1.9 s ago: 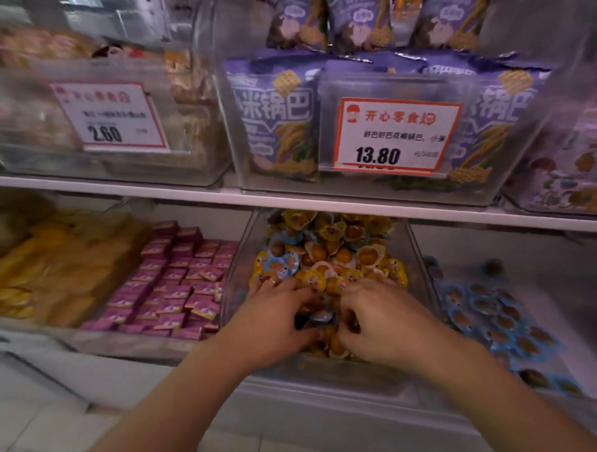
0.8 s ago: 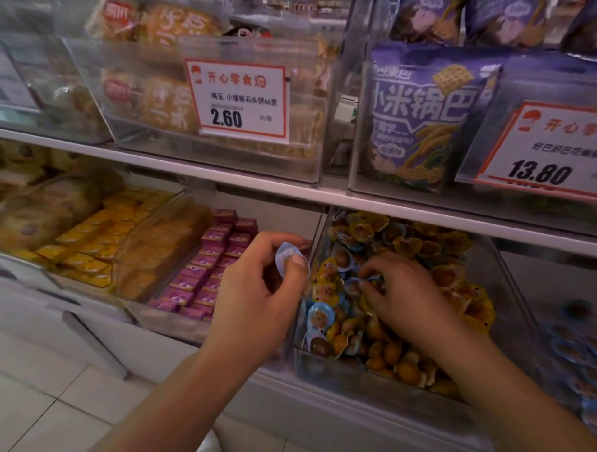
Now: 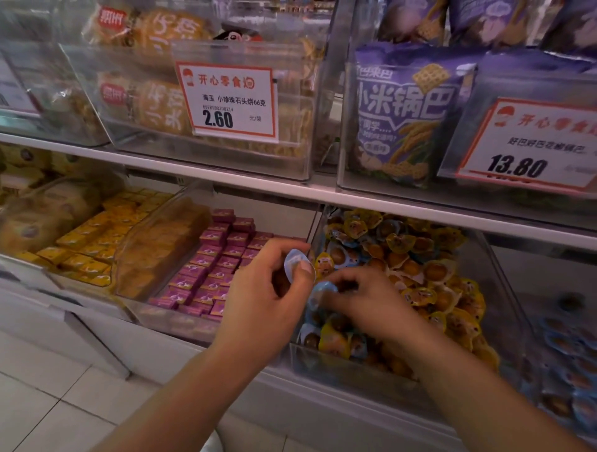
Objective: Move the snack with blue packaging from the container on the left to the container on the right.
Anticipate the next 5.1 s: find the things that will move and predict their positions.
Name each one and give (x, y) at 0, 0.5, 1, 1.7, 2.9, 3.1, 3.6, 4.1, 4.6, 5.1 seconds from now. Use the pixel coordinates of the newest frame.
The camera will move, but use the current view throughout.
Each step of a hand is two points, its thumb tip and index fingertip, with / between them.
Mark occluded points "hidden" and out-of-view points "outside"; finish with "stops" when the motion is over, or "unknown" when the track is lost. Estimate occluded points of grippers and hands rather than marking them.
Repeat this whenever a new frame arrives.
blue-wrapped egg snack: (298, 267) (441, 311) hidden hidden hidden hidden hidden hidden hidden hidden
blue-wrapped egg snack: (323, 296) (457, 332) hidden hidden hidden hidden hidden hidden hidden hidden
bunch of blue-wrapped egg snacks: hidden (314, 319) (314, 319) (314, 319) (311, 338) (313, 334) (364, 286) (575, 299) hidden hidden
left hand: (307, 264)/(312, 258) (451, 311)/(457, 290) (473, 320)/(478, 311) (280, 316)/(307, 291) (294, 316)/(315, 287) (294, 313)/(313, 288) (300, 299)/(318, 277) (425, 320)/(426, 291) (381, 310)/(392, 289) (306, 310)/(326, 289)
right hand: (317, 297)/(316, 292) (442, 277)/(403, 283) outside (318, 350)/(306, 341) (288, 379)/(296, 329) (294, 370)/(295, 332) (336, 289)/(340, 283) (554, 295)/(553, 275) outside/(588, 270) (349, 332)/(331, 305)

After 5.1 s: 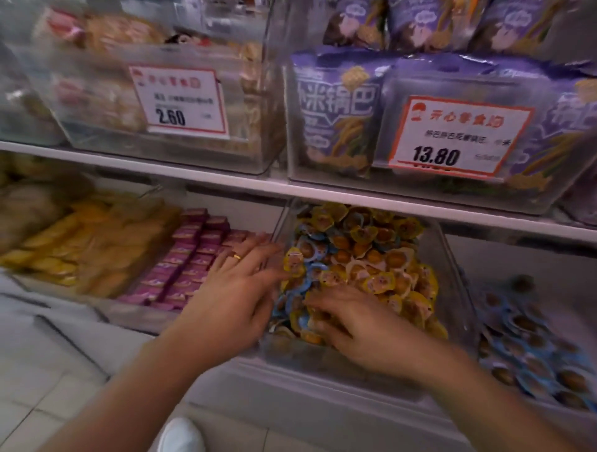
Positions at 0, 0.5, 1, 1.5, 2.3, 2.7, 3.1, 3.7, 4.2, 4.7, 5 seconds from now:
blue-wrapped egg snack: hidden (304, 284) (244, 251) (251, 254) (420, 260) (521, 291) hidden hidden hidden hidden hidden
left hand: (270, 298)/(291, 279) (283, 285)/(291, 265) (254, 255)/(254, 238) (259, 257)/(260, 237) (426, 286)/(430, 249) (435, 281)/(430, 255) (343, 263)/(349, 254) (267, 280)/(269, 249) (320, 311)/(328, 272) (337, 296)/(332, 280) (344, 304)/(346, 282)
right hand: (313, 317)/(297, 294) (308, 287)/(312, 285) (277, 307)/(287, 273) (265, 319)/(277, 299) (420, 251)/(386, 258) (519, 262)/(504, 270) (514, 248)/(497, 244) (286, 256)/(302, 202) (361, 299)/(343, 266) (371, 315)/(374, 289) (365, 278)/(357, 259)

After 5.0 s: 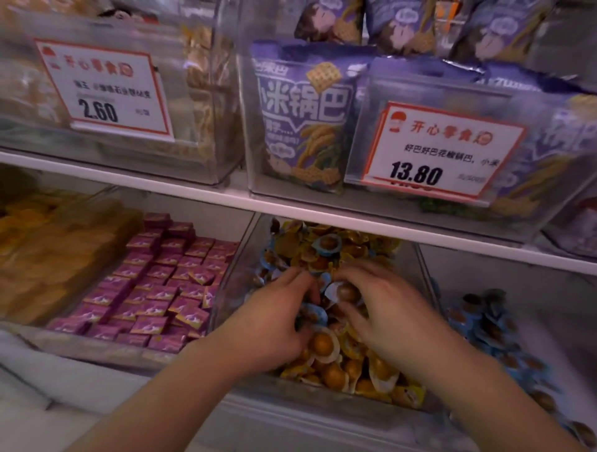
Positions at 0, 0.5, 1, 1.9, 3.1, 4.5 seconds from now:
blue-wrapped egg snack: (312, 315) (298, 312) (304, 315) hidden hidden hidden
bunch of blue-wrapped egg snacks: (343, 293) (303, 284) (314, 300) (399, 327) (516, 327) hidden
left hand: (314, 326)/(317, 303) (298, 321)/(300, 301) (304, 319)/(295, 319) (319, 317)/(316, 316) (349, 301)/(359, 280) (270, 302)/(276, 260)
right hand: (337, 299)/(329, 278) (307, 300)/(289, 265) (317, 310)/(308, 282) (384, 323)/(380, 303) (510, 300)/(497, 304) (301, 263)/(309, 247)

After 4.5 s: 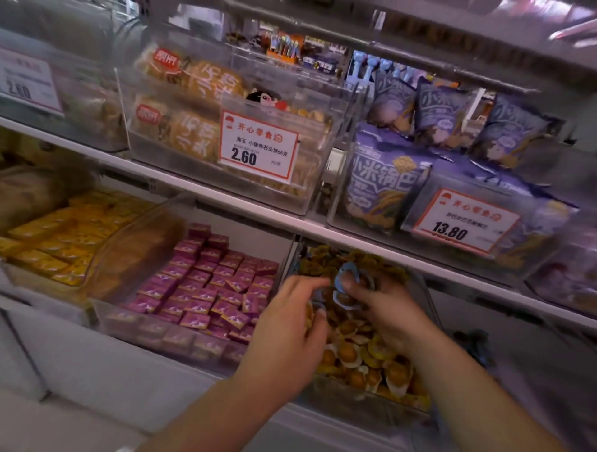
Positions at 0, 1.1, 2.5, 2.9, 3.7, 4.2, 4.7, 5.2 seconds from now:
blue-wrapped egg snack: hidden (420, 343) (305, 311) (324, 309) (372, 323) hidden hidden hidden
bunch of blue-wrapped egg snacks: hidden hidden hidden (367, 277) (381, 298) (427, 327) (498, 343) hidden
left hand: (325, 308)/(333, 277) (358, 341)/(351, 314) (308, 299)/(319, 296) (327, 302)/(334, 296) (379, 311)/(369, 300) (435, 335)/(440, 305) (445, 344)/(450, 304) (321, 305)/(327, 290)
right hand: (338, 283)/(342, 271) (421, 338)/(409, 316) (286, 297)/(288, 291) (361, 275)/(357, 273) (384, 301)/(381, 289) (438, 298)/(404, 296) (491, 335)/(482, 331) (470, 316)/(458, 310)

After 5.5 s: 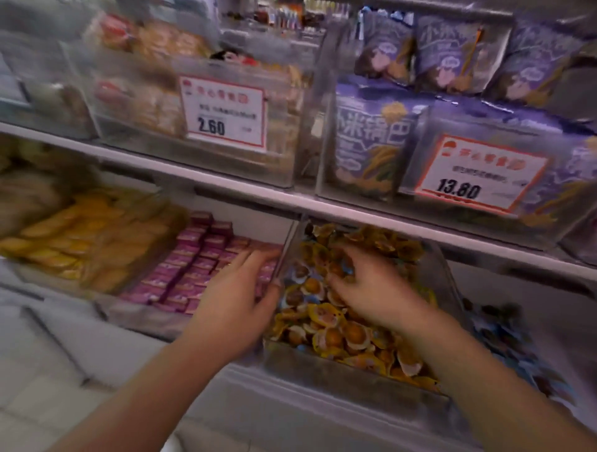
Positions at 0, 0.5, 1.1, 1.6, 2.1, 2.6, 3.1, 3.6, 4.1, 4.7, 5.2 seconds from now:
blue-wrapped egg snack: hidden hidden hidden (361, 301) (335, 277) (309, 291) (305, 293) (308, 290) (348, 267) (505, 336) hidden
bunch of blue-wrapped egg snacks: hidden hidden hidden hidden hidden hidden (320, 262) (322, 255) (398, 284) (507, 339) hidden
left hand: (277, 281)/(280, 255) (280, 280)/(283, 248) (296, 286)/(311, 266) (364, 315)/(363, 276) (336, 265)/(344, 268) (318, 293)/(326, 282) (311, 290)/(321, 281) (314, 287)/(323, 277) (355, 260)/(362, 254) (476, 328)/(460, 281) (377, 294)/(381, 288)
right hand: (325, 274)/(328, 244) (285, 263)/(296, 237) (346, 302)/(332, 287) (376, 296)/(368, 281) (376, 275)/(368, 259) (338, 267)/(343, 258) (309, 264)/(311, 258) (322, 255)/(322, 242) (398, 269)/(387, 263) (483, 279)/(475, 286) (483, 267)/(465, 273)

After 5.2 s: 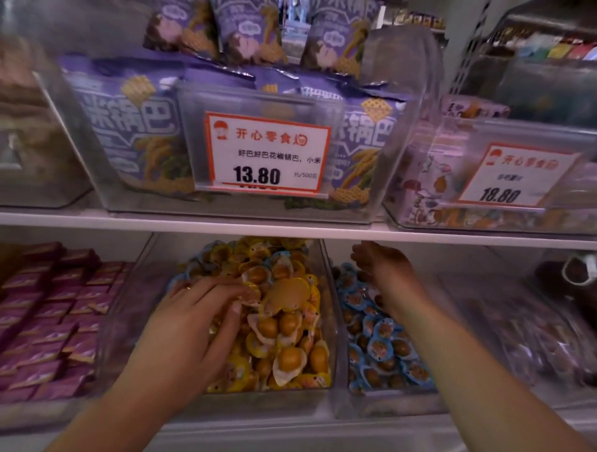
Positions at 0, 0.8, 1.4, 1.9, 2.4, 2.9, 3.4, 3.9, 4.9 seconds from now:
blue-wrapped egg snack: hidden hidden hidden (240, 291) (232, 302) (219, 282) (320, 297) (348, 303) hidden
bunch of blue-wrapped egg snacks: hidden (173, 294) (214, 270) (262, 268) (259, 288) (274, 272) (345, 281) (362, 284) hidden
left hand: (237, 304)/(249, 293) (101, 309)/(113, 279) (106, 301)/(126, 283) (249, 289)/(248, 264) (245, 304)/(250, 262) (233, 277)/(221, 251) (329, 319)/(315, 249) (284, 299)/(279, 263) (130, 307)/(152, 281)
right hand: (360, 241)/(349, 250) (148, 333)/(157, 288) (197, 254)/(199, 268) (259, 273)/(245, 270) (246, 297)/(237, 284) (272, 282)/(254, 262) (320, 271)/(308, 270) (346, 274)/(335, 277) (274, 277)/(261, 264)

